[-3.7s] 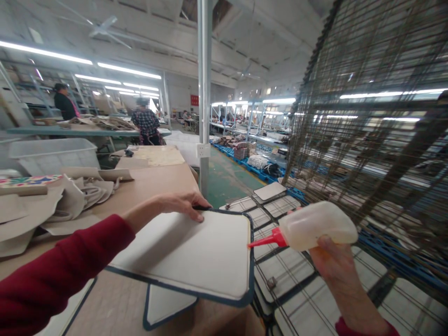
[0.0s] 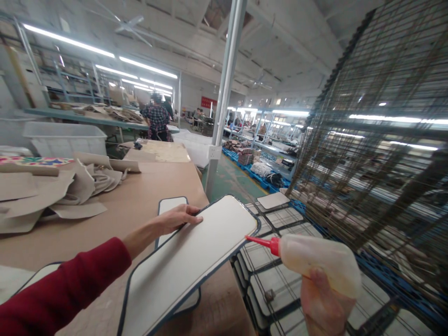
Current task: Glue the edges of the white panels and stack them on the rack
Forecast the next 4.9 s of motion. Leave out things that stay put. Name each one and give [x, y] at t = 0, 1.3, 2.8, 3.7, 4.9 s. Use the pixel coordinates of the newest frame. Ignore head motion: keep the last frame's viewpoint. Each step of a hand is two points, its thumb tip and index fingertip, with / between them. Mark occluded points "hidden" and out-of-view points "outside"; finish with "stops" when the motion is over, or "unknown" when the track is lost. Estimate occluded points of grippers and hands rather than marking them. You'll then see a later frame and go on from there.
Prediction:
translucent glue bottle with red nozzle: [315, 259] [293, 256] [291, 267] [296, 252] [278, 265]
white panel with dark trim: [189, 261] [187, 266] [199, 257] [196, 248] [199, 250]
left hand: [203, 222]/[209, 220] [206, 220]/[206, 224] [214, 214]/[209, 216] [209, 208]/[206, 208] [211, 210]/[207, 209]
right hand: [313, 259]/[327, 259] [293, 260]/[299, 245] [288, 273]/[294, 258] [291, 255]/[304, 236] [271, 271]/[283, 247]

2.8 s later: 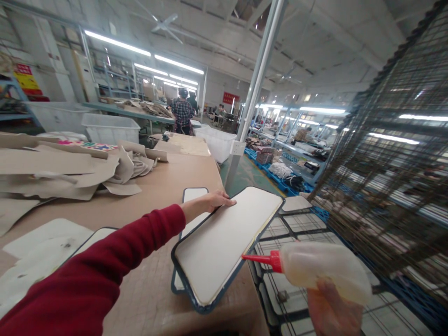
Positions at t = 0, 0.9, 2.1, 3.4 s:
translucent glue bottle with red nozzle: [321, 268] [330, 254] [306, 263] [336, 231]
white panel with dark trim: [224, 243] [221, 234] [224, 236] [225, 233]
right hand: [318, 273]/[323, 260] [324, 255]/[339, 240] [299, 268]/[312, 248] [334, 231]/[350, 227]

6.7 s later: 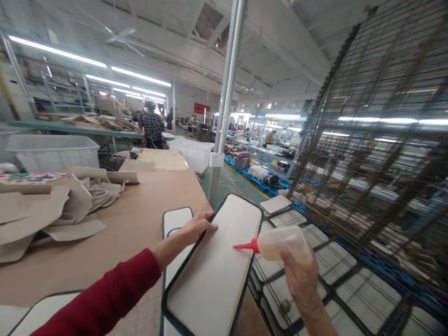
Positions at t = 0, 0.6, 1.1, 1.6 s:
translucent glue bottle with red nozzle: [281, 244] [275, 273] [297, 270] [334, 301]
white panel with dark trim: [216, 266] [221, 263] [247, 272] [283, 289]
left hand: [220, 230]/[226, 220] [222, 230]/[228, 221] [249, 238]/[252, 228] [282, 249]/[283, 241]
right hand: [281, 249]/[291, 236] [280, 270]/[289, 252] [300, 268]/[312, 252] [336, 307]/[348, 281]

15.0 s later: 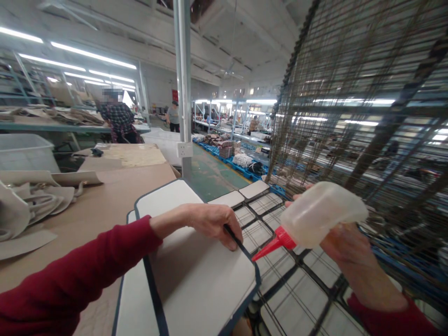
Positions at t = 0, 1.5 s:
translucent glue bottle with red nozzle: [318, 215] [304, 213]
white panel with dark trim: [199, 280] [187, 285]
left hand: [235, 254]/[246, 255] [225, 253]/[233, 250]
right hand: [336, 221]/[316, 190] [311, 215]/[305, 186]

